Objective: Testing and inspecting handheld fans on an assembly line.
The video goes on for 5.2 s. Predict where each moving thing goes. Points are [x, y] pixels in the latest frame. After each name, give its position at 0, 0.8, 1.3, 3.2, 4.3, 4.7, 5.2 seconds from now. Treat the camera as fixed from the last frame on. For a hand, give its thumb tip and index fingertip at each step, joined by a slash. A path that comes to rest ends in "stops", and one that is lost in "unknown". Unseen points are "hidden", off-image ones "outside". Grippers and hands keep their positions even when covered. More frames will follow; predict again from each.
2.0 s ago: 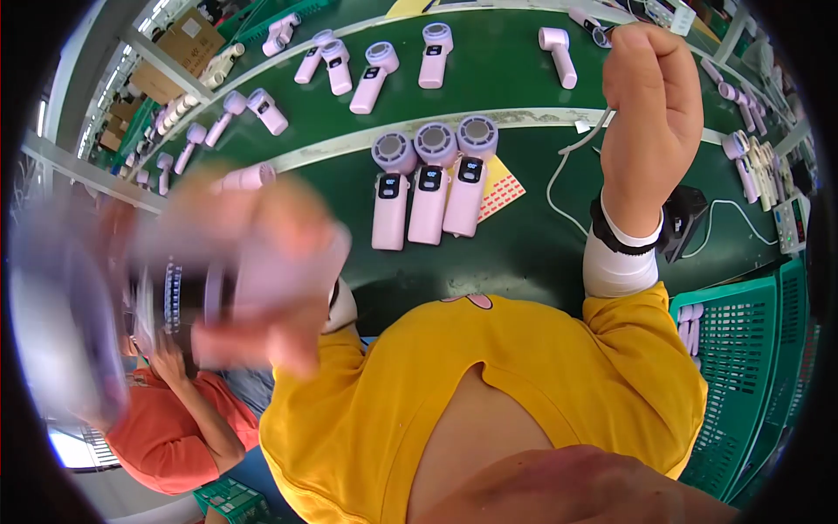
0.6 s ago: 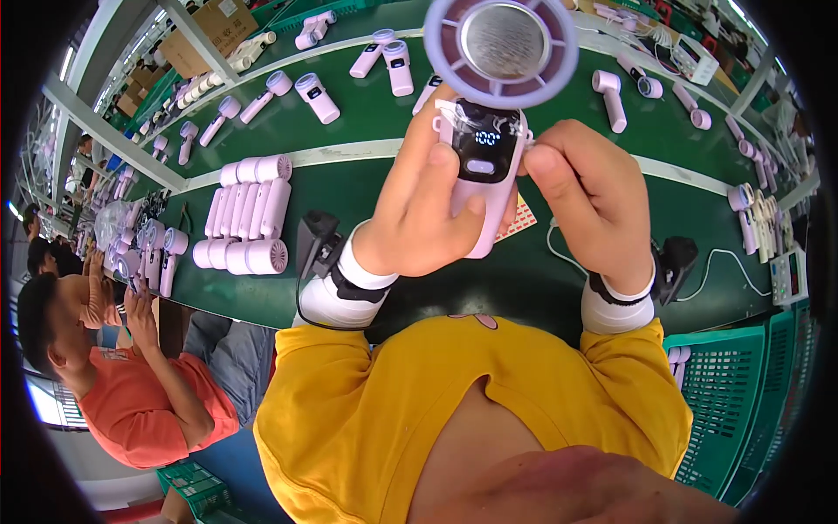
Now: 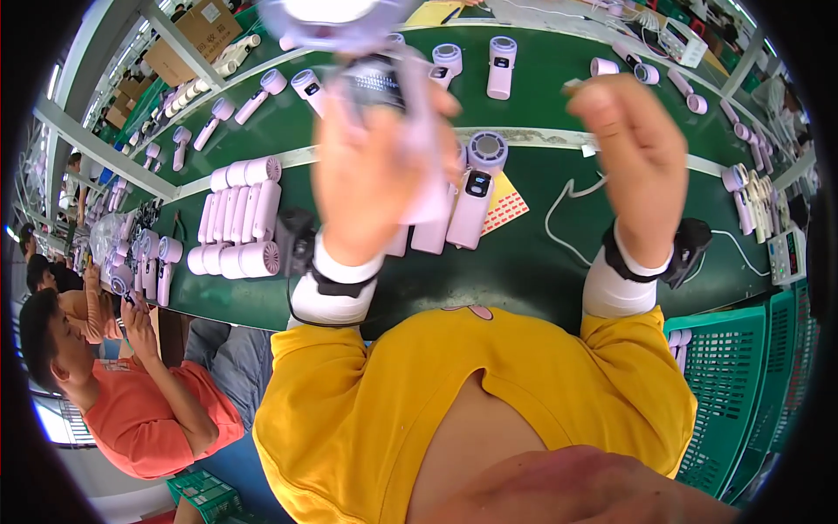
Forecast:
lilac handheld fan: [386, 98] [607, 106] [610, 86] [655, 100] stops
white charging cable: [563, 196] [671, 207] [670, 196] hidden [615, 174] [612, 168] [541, 184]
lilac handheld fan: [309, 89] [309, 89] [309, 89] [401, 67] [407, 68] [426, 64] [374, 42]
lilac handheld fan: [383, 65] [383, 65] [383, 65] [439, 69] [436, 66] [463, 73] [419, 34]
left hand: [398, 125]/[396, 63] [585, 132]/[595, 121] [584, 90]/[571, 85] [433, 100]/[407, 98] [424, 104]/[416, 99] [445, 107]/[428, 105] [417, 92]/[403, 85]

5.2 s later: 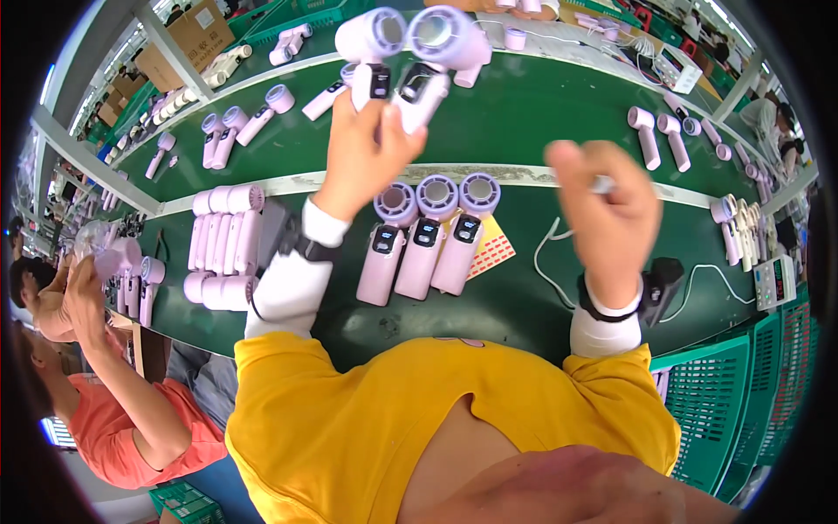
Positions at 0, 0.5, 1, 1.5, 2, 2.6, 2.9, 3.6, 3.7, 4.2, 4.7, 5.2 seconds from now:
white charging cable: [543, 246] [526, 294] [523, 289] [521, 285] [525, 308] [523, 308] [522, 308] [516, 308] stops
lilac handheld fan: [371, 76] [367, 102] [483, 220] [429, 162] [441, 168] [429, 172] [426, 172] [426, 169] [424, 168] [425, 166] [425, 160] [426, 159]
lilac handheld fan: [427, 76] [578, 146] [642, 178] [539, 151] [542, 165] [533, 173] [528, 177] [523, 174] [522, 173] [517, 174] stops
left hand: [410, 125]/[395, 116] [415, 150]/[374, 94] [491, 245]/[476, 157] [450, 190]/[446, 135] [454, 226]/[446, 131] [445, 229]/[431, 126] [441, 231]/[429, 125] [433, 229]/[429, 126] [425, 226]/[431, 127] [434, 227]/[417, 127] [422, 215]/[428, 123] [430, 224]/[421, 130]
right hand: [557, 159]/[576, 186] [563, 162]/[519, 137] [653, 188]/[602, 137] [544, 145]/[518, 142] [537, 189]/[516, 134] unknown

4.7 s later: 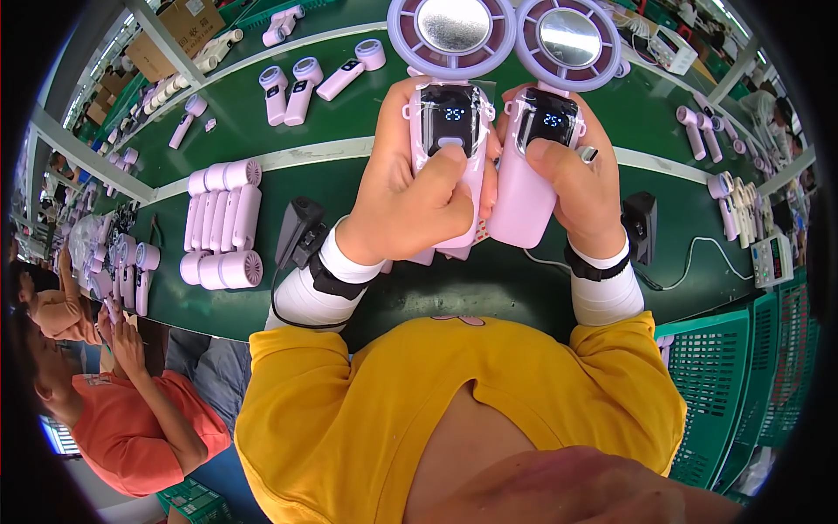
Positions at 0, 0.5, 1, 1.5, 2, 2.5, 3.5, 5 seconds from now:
white charging cable: [541, 261] [538, 261] [535, 259] [527, 260] [530, 251] [574, 238] [484, 70] [569, 199]
lilac handheld fan: [448, 122] [445, 123] [440, 121] [398, 119] [339, 201] [361, 209] [354, 170] [354, 170]
lilac handheld fan: [546, 124] [543, 125] [537, 122] [535, 117] [517, 186] [509, 201] stops
lilac handheld fan: [348, 71] [348, 71] [348, 71] [348, 71] [348, 71] [348, 71] [443, 53] [421, 235]
lilac handheld fan: [386, 60] [386, 60] [386, 60] [386, 60] [386, 60] [386, 60] [516, 58] [538, 190]
left hand: [453, 170]/[457, 83] [458, 180]/[450, 90] [455, 176]/[445, 87] [406, 143]/[414, 83] [351, 194]/[342, 188] [367, 200]/[356, 202] [436, 83]/[427, 77] [416, 229]/[419, 172]
right hand: [539, 150]/[514, 96] [536, 150]/[511, 97] [533, 149]/[507, 95] [538, 126]/[516, 87] [514, 181]/[513, 181] [588, 151]/[579, 156] [491, 68]/[495, 68] [534, 186]/[509, 175]

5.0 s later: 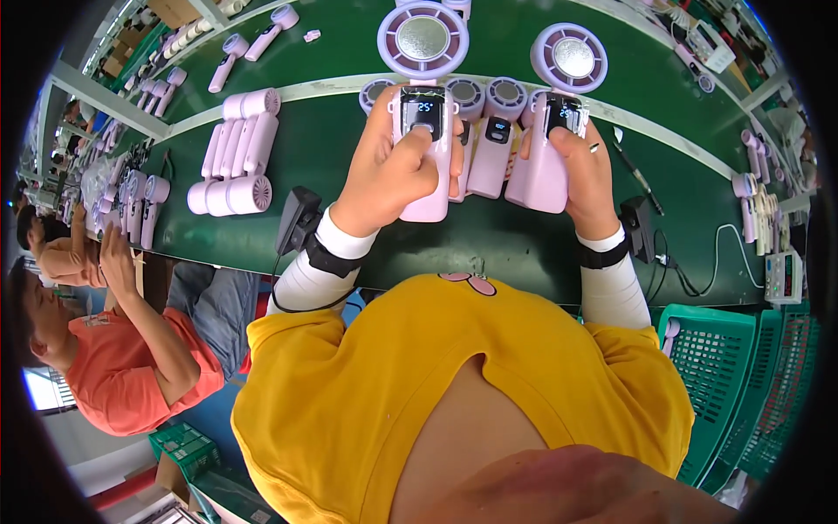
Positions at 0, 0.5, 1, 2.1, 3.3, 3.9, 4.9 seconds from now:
white charging cable: [593, 149] [592, 152] [598, 141] [590, 204] [628, 140] [644, 153] [562, 180]
lilac handheld fan: [423, 111] [416, 115] [404, 111] [526, 85] [205, 312] hidden [474, 28]
left hand: [430, 155]/[438, 98] [424, 158]/[431, 99] [412, 153]/[419, 98] [501, 100]/[538, 66] [263, 444]/[174, 310] [197, 249]/[275, 89] [469, 98]/[476, 6]
right hand: [558, 130]/[533, 118] [558, 134]/[537, 122] [568, 126]/[547, 121] [657, 35]/outside [734, 97]/[695, 48] unknown

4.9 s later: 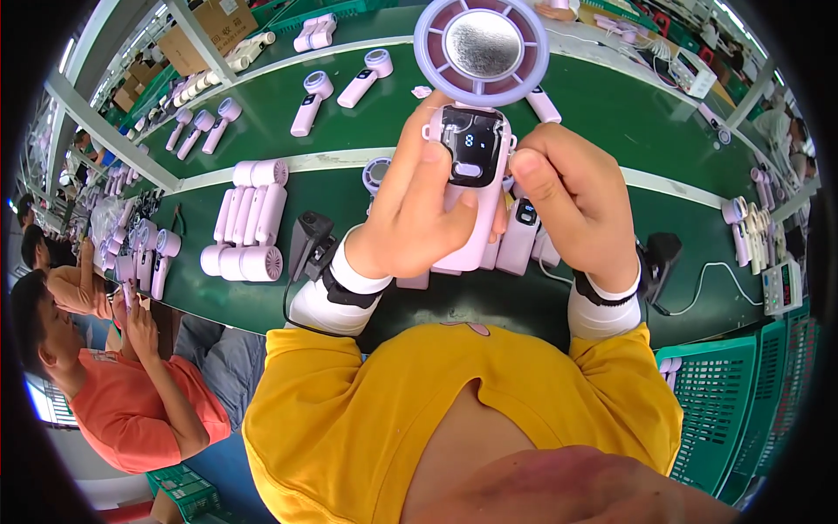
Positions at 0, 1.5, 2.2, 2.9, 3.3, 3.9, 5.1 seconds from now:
white charging cable: [550, 272] [620, 210] [613, 200] [564, 266] [562, 256] [554, 274] [556, 212]
lilac handheld fan: [377, 179] [377, 179] [377, 179] [440, 156] [525, 175] [523, 204] [128, 379]
lilac handheld fan: [471, 141] [388, 82] [572, 92] stops
left hand: [468, 197]/[473, 103] [397, 98]/[395, 86] [419, 133]/[412, 120] [444, 223]/[419, 200] [509, 244]/[481, 201] [509, 251]/[520, 195] [242, 472]/[158, 404]
right hand: [519, 161]/[526, 177] [777, 227]/[763, 190] [773, 208]/[751, 171] [628, 112]/[598, 103] [627, 108]/[571, 68] [571, 104]/[532, 91] [597, 134]/[580, 131]

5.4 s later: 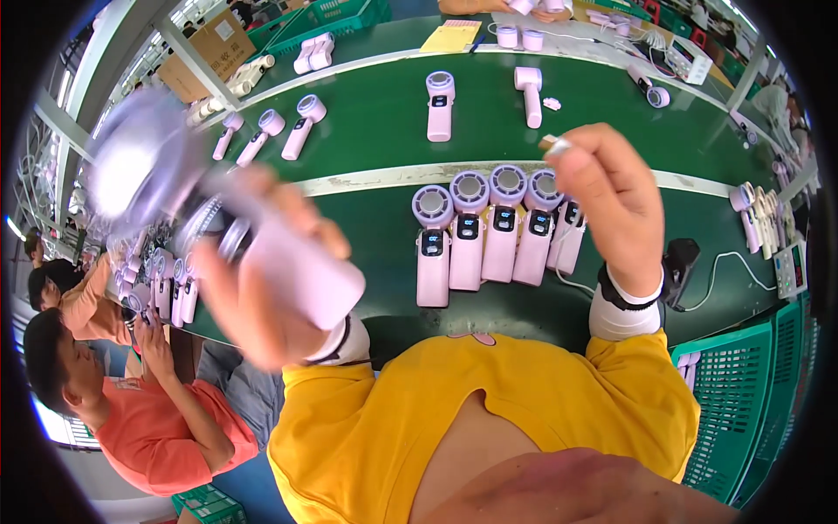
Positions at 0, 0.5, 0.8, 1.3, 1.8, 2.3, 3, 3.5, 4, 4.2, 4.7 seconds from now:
white charging cable: [570, 280] [558, 262] [555, 265] [559, 273] [589, 224] [627, 218] [664, 227] [625, 205] [576, 227] [575, 237] [571, 247]
lilac handheld fan: [223, 229] [468, 155] [460, 152] [470, 149] [186, 274] [425, 107] [481, 92] stops
lilac handheld fan: [440, 105] [440, 105] [440, 105] [440, 105] [440, 105] [440, 105] [537, 98] [573, 115] [518, 176] [535, 187] [532, 193]
left hand: [247, 266]/[262, 194] [454, 187]/[480, 136] [464, 196]/[463, 118] [390, 201]/[374, 123] [165, 326]/[174, 215] [426, 105]/[431, 103] [533, 114]/[525, 113] [538, 172]/[529, 137] [516, 223]/[516, 180] [529, 236]/[531, 195] [528, 240]/[530, 199]
right hand: [572, 154]/[560, 154] [521, 184]/[526, 200] [510, 186]/[521, 197] [507, 184]/[515, 195] [623, 142]/[605, 145] [790, 203]/[768, 193] unknown

